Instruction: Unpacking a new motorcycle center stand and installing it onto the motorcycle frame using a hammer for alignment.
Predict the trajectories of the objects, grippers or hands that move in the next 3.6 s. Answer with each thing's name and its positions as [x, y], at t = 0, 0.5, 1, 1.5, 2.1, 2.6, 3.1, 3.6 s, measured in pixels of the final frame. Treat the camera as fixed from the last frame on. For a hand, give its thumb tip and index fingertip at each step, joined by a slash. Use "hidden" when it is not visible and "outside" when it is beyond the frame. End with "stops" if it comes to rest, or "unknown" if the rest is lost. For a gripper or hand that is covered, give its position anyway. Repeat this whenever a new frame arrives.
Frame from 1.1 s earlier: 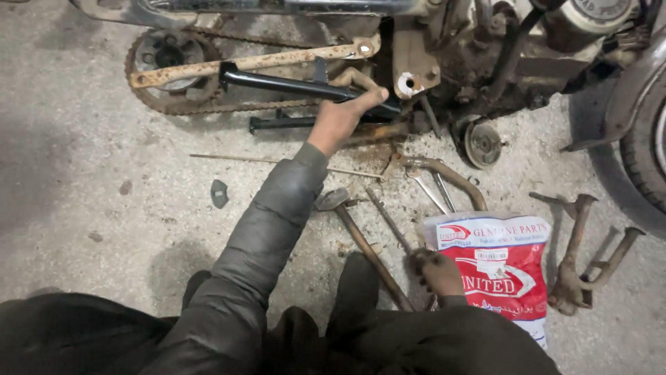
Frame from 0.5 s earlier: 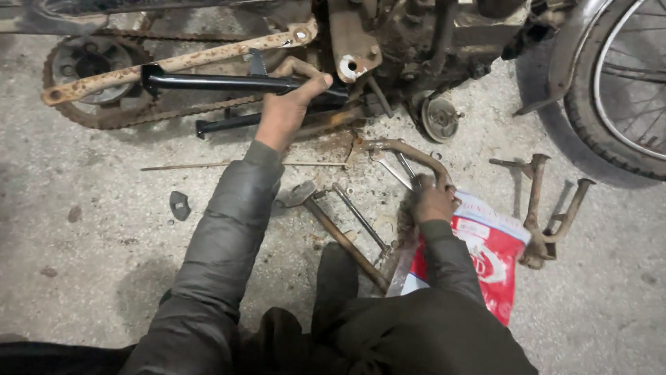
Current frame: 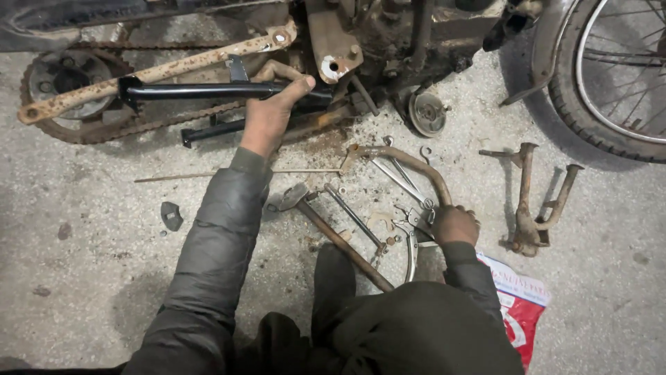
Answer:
old rusty center stand: [533, 203] [537, 200] [448, 175] [400, 166] [403, 170] [403, 171] stops
right hand: [433, 211]/[442, 213] [495, 229]/[531, 213] [440, 176]/[446, 187] [375, 157]/[362, 144] [351, 171]/[355, 144] [349, 170]/[355, 148] [351, 169]/[357, 146] [348, 168]/[359, 143]

